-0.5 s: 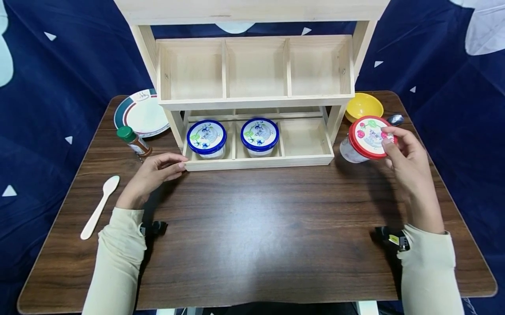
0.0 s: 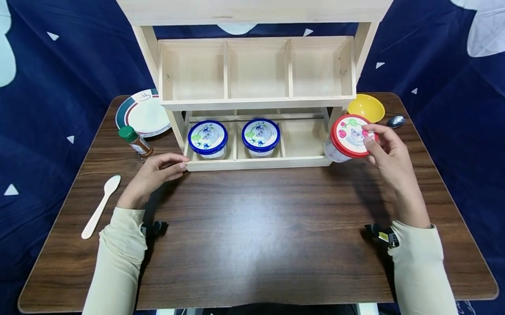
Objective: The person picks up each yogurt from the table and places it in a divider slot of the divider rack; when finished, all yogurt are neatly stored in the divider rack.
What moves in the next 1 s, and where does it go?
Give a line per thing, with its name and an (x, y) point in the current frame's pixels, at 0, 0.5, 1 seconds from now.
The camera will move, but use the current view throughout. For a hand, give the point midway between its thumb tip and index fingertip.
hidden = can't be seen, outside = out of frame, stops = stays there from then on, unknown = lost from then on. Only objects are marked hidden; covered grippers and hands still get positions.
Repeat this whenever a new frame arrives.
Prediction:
yogurt cup with red lid: (350, 139) (333, 135) (316, 136)
right hand: (358, 132) (339, 128) (321, 128)

